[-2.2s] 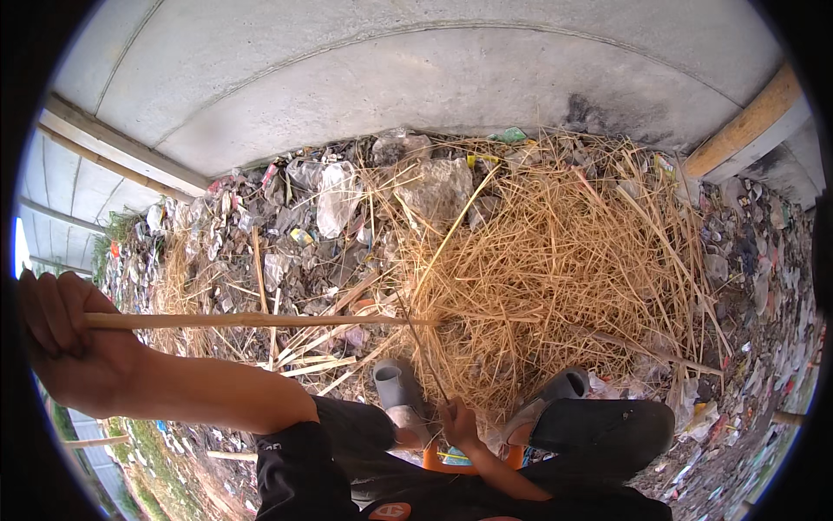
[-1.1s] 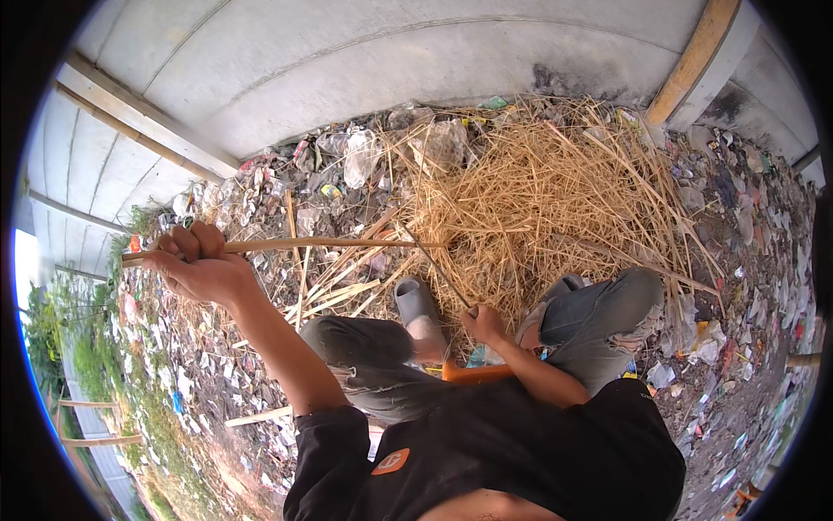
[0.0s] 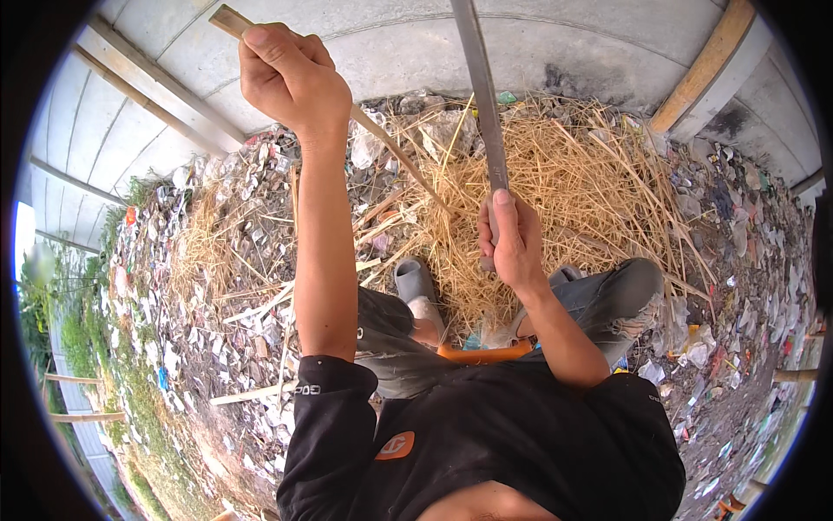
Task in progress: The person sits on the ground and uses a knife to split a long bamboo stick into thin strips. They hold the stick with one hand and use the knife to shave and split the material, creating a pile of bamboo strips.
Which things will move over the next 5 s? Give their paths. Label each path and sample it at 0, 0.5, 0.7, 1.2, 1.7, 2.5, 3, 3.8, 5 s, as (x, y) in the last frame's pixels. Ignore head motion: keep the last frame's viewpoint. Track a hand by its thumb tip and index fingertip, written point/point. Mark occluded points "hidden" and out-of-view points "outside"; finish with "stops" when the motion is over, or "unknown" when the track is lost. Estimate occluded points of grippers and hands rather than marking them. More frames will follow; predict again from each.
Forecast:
machete with a wooden handle: (489, 124) (486, 230) (507, 138) (491, 228) (557, 148) (703, 158) (708, 143) (496, 219) (502, 214)
thin bamboo strip: (364, 120) (366, 103) (368, 99) (397, 91) (404, 88) (430, 84) (431, 87) (411, 80) (423, 87)
left hand: (237, 23)/(288, 43) (253, 9)/(295, 36) (243, 8)/(285, 36) outside/(342, 7) outside outside outside outside outside
right hand: (503, 197)/(485, 226) (493, 251)/(491, 274) (511, 206)/(499, 233) (496, 251)/(493, 273) (556, 216)/(539, 248) (651, 203)/(575, 194) (665, 193)/(592, 193) (512, 240)/(504, 271) (512, 246)/(501, 272)

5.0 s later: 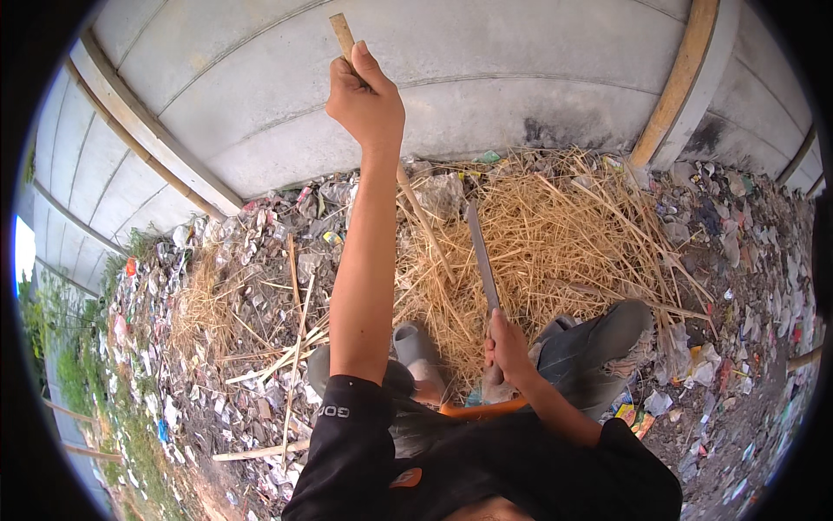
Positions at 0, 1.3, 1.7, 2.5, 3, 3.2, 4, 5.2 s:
machete with a wooden handle: (487, 280) (478, 282) (468, 288) (458, 294) (464, 320) (475, 325) (457, 306) (465, 332)
thin bamboo strip: (401, 175) (347, 211) (373, 192) (367, 204) (368, 206) (376, 214) (337, 254) (341, 210)
left hand: (362, 42)/(368, 80) (253, 107)/(275, 131) (303, 77)/(318, 106) (290, 87)/(308, 119) (291, 91)/(310, 120) (289, 100)/(308, 123) (110, 178)/(177, 163) (198, 131)/(248, 143)
right hand: (499, 309)/(492, 334) (489, 322)/(490, 341) (477, 330)/(474, 334) (472, 333)/(477, 343) (475, 340)/(481, 352) (479, 339)/(484, 357) (469, 338)/(475, 343) (471, 347)/(483, 358)

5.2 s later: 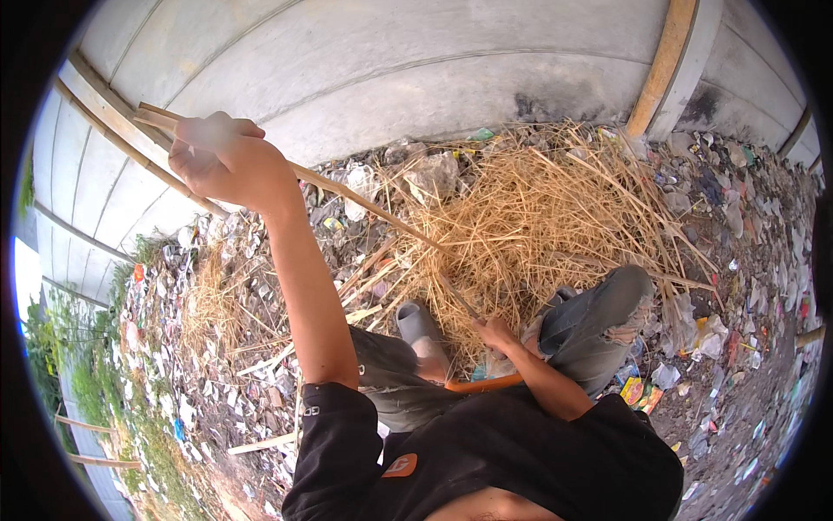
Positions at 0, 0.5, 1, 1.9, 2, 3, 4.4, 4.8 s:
machete with a wooden handle: (466, 306) (474, 302) (589, 80) (457, 241) (454, 186) (465, 297) (506, 307) (519, 309)
thin bamboo strip: (319, 181) (370, 155) (376, 155) (376, 162) (370, 160) (371, 166) (441, 176) (524, 188)
left hand: (185, 123)/(231, 128) (305, 100)/(340, 123) (323, 110)/(349, 139) (337, 126)/(364, 152) (334, 130)/(360, 156) (332, 125)/(357, 150) (331, 157)/(348, 151) (570, 244)/(550, 218)
right hand: (472, 321)/(485, 332) (488, 326)/(498, 330) (580, 142)/(553, 177) (471, 271)/(476, 291) (473, 238)/(478, 258) (469, 306)/(470, 323) (505, 311)/(517, 317) (514, 310)/(528, 316)

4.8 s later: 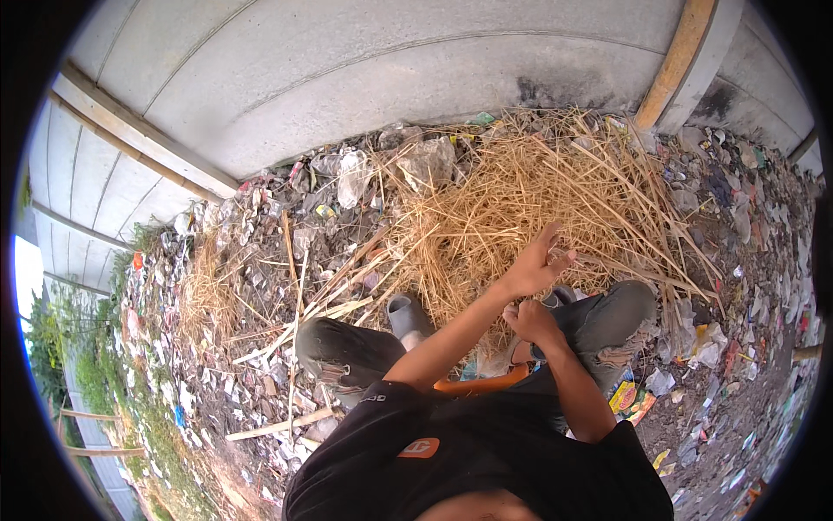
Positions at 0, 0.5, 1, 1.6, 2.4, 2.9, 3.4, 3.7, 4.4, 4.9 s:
machete with a wooden handle: (512, 310) (523, 308) (532, 309) (528, 307) (518, 308) (510, 303) (518, 308) (515, 300) (518, 58) (349, 116)
thin bamboo strip: (522, 176) (605, 196) stops
wider bamboo strip: hidden (303, 331) (303, 331) (307, 326) (178, 266) (247, 177) (361, 116) (334, 134) (364, 122) (371, 111)
left hand: (568, 251)/(548, 219) (247, 359)/(247, 347) (325, 341)/(315, 340) (343, 325)/(339, 317) (140, 236)/(138, 242) (118, 153)/(147, 134) (335, 69)/(358, 77) (324, 110)/(340, 101) (380, 113)/(385, 110) (398, 118)/(397, 117)
right hand: (506, 312)/(521, 318) (515, 307)/(531, 311) (527, 311)/(545, 315) (521, 309)/(538, 312) (511, 310)/(530, 311) (504, 306)/(523, 310) (513, 316)/(529, 318) (511, 305)/(526, 309) (541, 177)/(532, 180) (414, 173)/(459, 187)

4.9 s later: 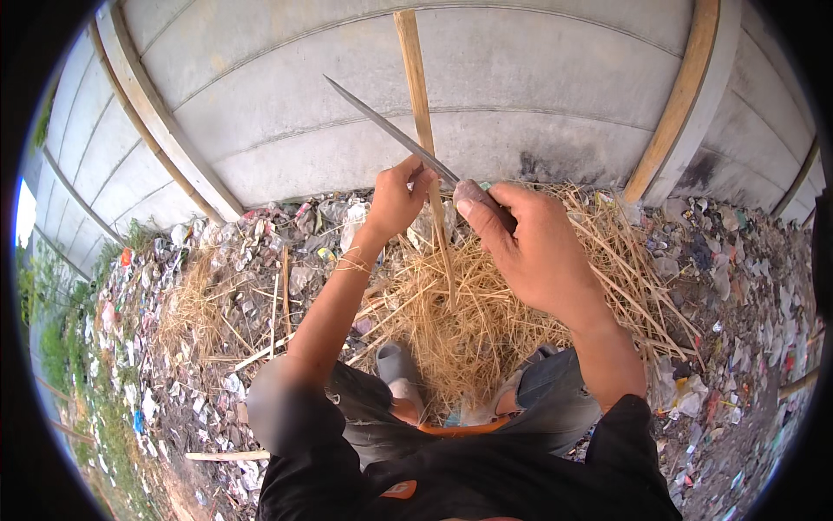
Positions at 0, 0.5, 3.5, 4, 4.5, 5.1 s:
machete with a wooden handle: (423, 154) (478, 75) (544, 99) (549, 98) (550, 107) (580, 162)
wider bamboo strip: (428, 156) (416, 156) (460, 170) (460, 170) (460, 170) (408, 160)
right hand: (467, 203)/(491, 222) (517, 113)/(519, 154) (566, 124)/(552, 155) (569, 133)/(553, 161) (563, 145)/(550, 178) (553, 236)/(540, 243)

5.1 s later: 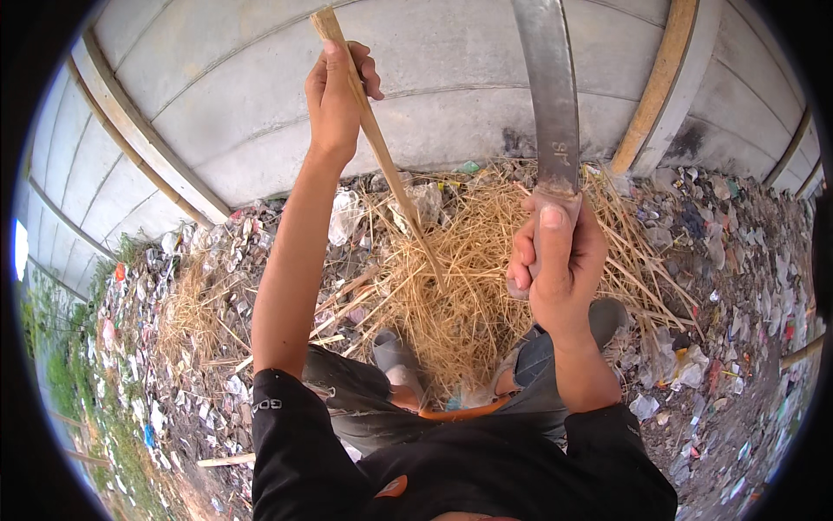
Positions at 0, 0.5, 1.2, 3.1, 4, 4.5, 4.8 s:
machete with a wooden handle: (556, 130) (447, 256) (463, 242) (463, 307) (661, 58) (579, 70) (444, 270)
wider bamboo strip: (377, 143) (349, 145) (335, 150) (341, 145) (339, 154) (343, 152) (375, 151)
left hand: (336, 37)/(369, 53) outside/(287, 23) outside/(268, 39) (271, 48)/(300, 83) (254, 59)/(287, 94) (260, 57)/(295, 91) (316, 26)/(338, 70)
right hand: (532, 209)/(520, 218) (451, 316)/(458, 313) (464, 308)/(472, 310) (457, 317)/(459, 326) (677, 76)/(625, 102) (582, 109)/(550, 154) (440, 297)/(457, 312)

